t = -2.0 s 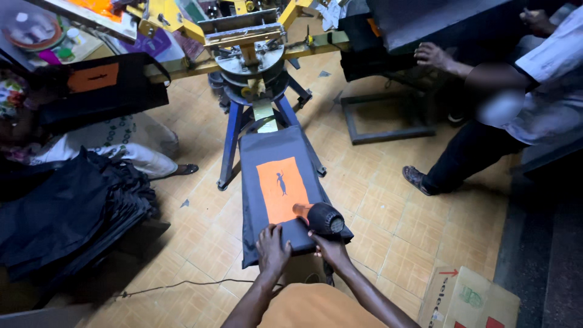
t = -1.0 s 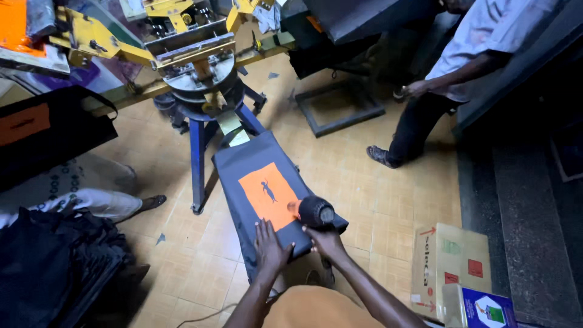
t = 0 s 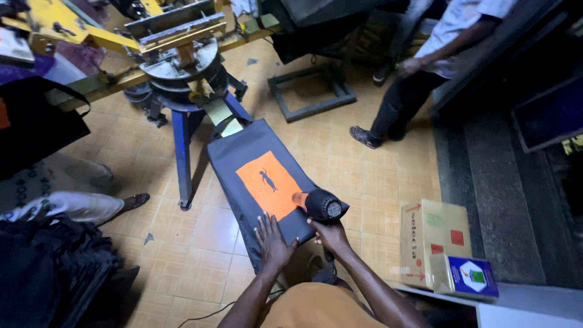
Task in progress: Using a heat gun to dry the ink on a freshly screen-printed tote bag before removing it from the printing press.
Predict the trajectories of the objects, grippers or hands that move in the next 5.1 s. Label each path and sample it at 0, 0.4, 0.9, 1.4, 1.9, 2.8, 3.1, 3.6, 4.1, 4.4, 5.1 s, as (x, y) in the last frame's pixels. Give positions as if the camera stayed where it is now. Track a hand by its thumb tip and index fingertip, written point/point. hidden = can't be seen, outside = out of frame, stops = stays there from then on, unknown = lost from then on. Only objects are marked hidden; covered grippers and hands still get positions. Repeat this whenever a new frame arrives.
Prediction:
black hair dryer (heat gun): (321, 205) (319, 199) (328, 196) (317, 173) (315, 178) (318, 200) (319, 205) (324, 209) (328, 195) (322, 194) (328, 187)
left hand: (298, 239)/(273, 215) (300, 240)/(274, 214) (300, 220)/(267, 217) (298, 228)/(261, 235) (274, 230)/(249, 236) (286, 234)/(266, 216) (284, 234)/(262, 218) (287, 233)/(263, 215) (288, 229)/(258, 223) (308, 221)/(278, 217) (301, 222)/(270, 224)
right hand: (307, 222)/(314, 225) (309, 215)/(317, 219) (323, 213)/(330, 213) (313, 191)/(319, 189) (310, 197)/(317, 200) (305, 216)/(308, 217) (308, 221)/(314, 225) (313, 224)/(318, 229) (318, 215)/(324, 217) (318, 214)/(324, 216) (324, 205)/(329, 208)

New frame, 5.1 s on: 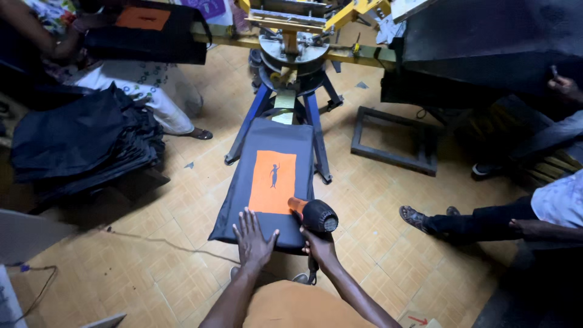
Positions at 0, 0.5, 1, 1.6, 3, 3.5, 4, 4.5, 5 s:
black hair dryer (heat gun): (317, 216) (303, 216) (270, 211) (241, 220) (310, 220) (344, 232) (354, 230) (344, 226) (299, 221)
black tote bag with orange figure print: (273, 181) (255, 180) (225, 173) (177, 156) (126, 74) stops
left hand: (277, 229)/(252, 210) (253, 222)/(227, 207) (220, 213)/(197, 196) (205, 212)/(190, 192) (250, 233)/(245, 223) (291, 231)/(286, 218) (304, 245)/(290, 224) (294, 241)/(281, 226) (244, 231)/(236, 220)
right hand: (301, 228)/(304, 235) (288, 228)/(295, 236) (256, 225)/(261, 230) (227, 234)/(234, 238) (292, 227)/(295, 238) (323, 241)/(329, 255) (333, 235)/(334, 243) (325, 237)/(327, 242) (283, 236)/(286, 238)

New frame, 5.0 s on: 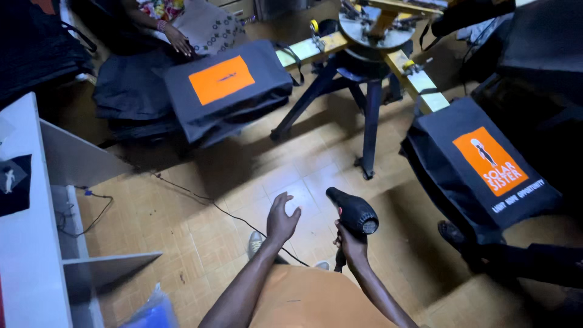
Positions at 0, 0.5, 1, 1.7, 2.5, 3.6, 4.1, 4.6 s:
black hair dryer (heat gun): (354, 212) (295, 186) (284, 165) (297, 176) (229, 183) (236, 167) stops
black tote bag with orange figure print: (221, 80) (224, 100) (251, 121) (273, 135) (292, 148) (287, 142) stops
left hand: (299, 210)/(292, 197) (241, 166)/(225, 146) (252, 185)/(246, 158) (271, 208)/(278, 189) (245, 199)/(249, 192) (253, 177)/(257, 176) (255, 178)/(258, 177) (256, 181)/(259, 178)
right hand: (336, 223)/(337, 226) (278, 200)/(283, 203) (264, 177)/(267, 181) (272, 179)/(283, 185) (301, 185)/(315, 192) (271, 124)/(273, 114) (268, 127)/(266, 113) (270, 153)/(269, 136)

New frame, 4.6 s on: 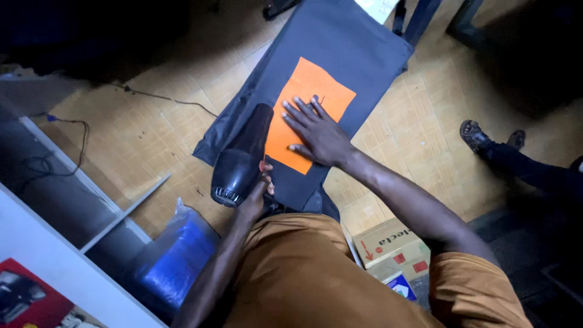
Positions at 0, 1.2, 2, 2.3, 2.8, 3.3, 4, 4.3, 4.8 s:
black hair dryer (heat gun): (240, 162) (242, 174) (249, 173) (252, 175) (343, 197) (346, 206) (452, 200) (437, 190) (419, 188)
black tote bag with orange figure print: (308, 114) (305, 125) (263, 124) (192, 113) (192, 113) hidden hidden hidden hidden
black tote bag with Solar Sister print: outside outside outside outside outside outside (416, 193) (392, 163) (381, 151)
left hand: (269, 178)/(271, 168) (267, 190)/(269, 183) (272, 190)/(273, 178) (252, 186)/(280, 178) (333, 229)/(332, 205) (353, 217)/(349, 200) (382, 189)/(388, 169) (389, 158)/(393, 120) (361, 174)/(361, 141)
right hand: (286, 148)/(279, 114) (338, 87)/(345, 87) (319, 88)/(323, 76) (295, 153)/(294, 148) (342, 228)/(343, 219) (417, 227)/(422, 223) (415, 201)/(413, 202) (410, 196)/(408, 197) (393, 198)/(402, 197)

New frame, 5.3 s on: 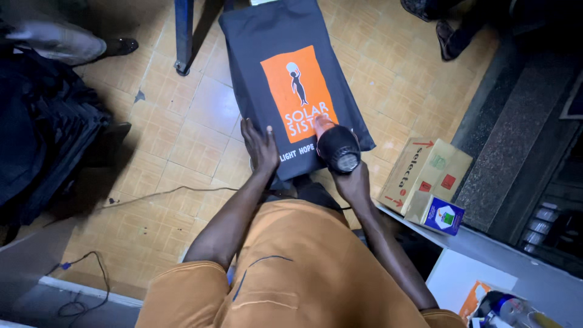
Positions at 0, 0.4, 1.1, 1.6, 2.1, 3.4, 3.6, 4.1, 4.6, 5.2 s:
black hair dryer (heat gun): (337, 147) (353, 153) (366, 139) (360, 122) (360, 119) (355, 121) (368, 136) (367, 148) (355, 145) (353, 122)
left hand: (269, 127)/(248, 119) (272, 153)/(257, 149) (329, 174)/(304, 151) (288, 155)/(255, 141) (317, 156)/(319, 122) (229, 161)/(271, 120) (249, 158)/(280, 135) (336, 202)/(318, 178) (327, 210)/(314, 182) (318, 215)/(311, 186)
right hand: (328, 162)/(337, 166) (348, 176)/(352, 180) (352, 162)/(355, 167) (344, 143)/(347, 149) (341, 137)/(342, 144) (342, 146)/(346, 154) (350, 162)/(354, 166) (354, 171)/(359, 174) (340, 164)/(349, 167) (332, 147)/(336, 153)

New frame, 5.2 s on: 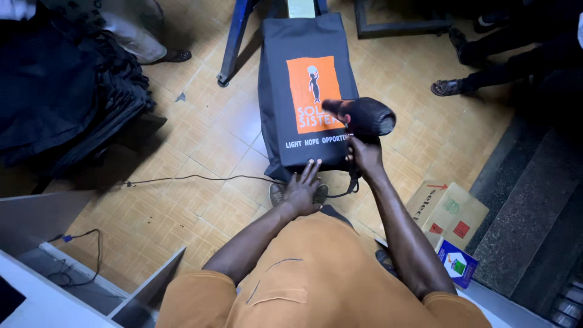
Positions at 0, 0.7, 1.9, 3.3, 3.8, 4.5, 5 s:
black hair dryer (heat gun): (366, 116) (353, 150) (348, 146) (355, 143) (354, 143) (365, 143) (355, 146)
black tote bag with Solar Sister print: (315, 94) (315, 94) (315, 94) (315, 94) (315, 94) (293, 95) (207, 82)
left hand: (321, 208)/(319, 179) (322, 208)/(318, 182) (327, 209)/(320, 185) (327, 205)/(322, 183) (327, 204)/(321, 182) (300, 191)/(295, 176) (261, 169)/(234, 152)
right hand: (344, 138)/(347, 143) (339, 168)/(348, 176) (336, 161)/(343, 165) (338, 161)/(346, 164) (336, 161)/(342, 168) (344, 158)/(348, 170) (336, 161)/(339, 169)

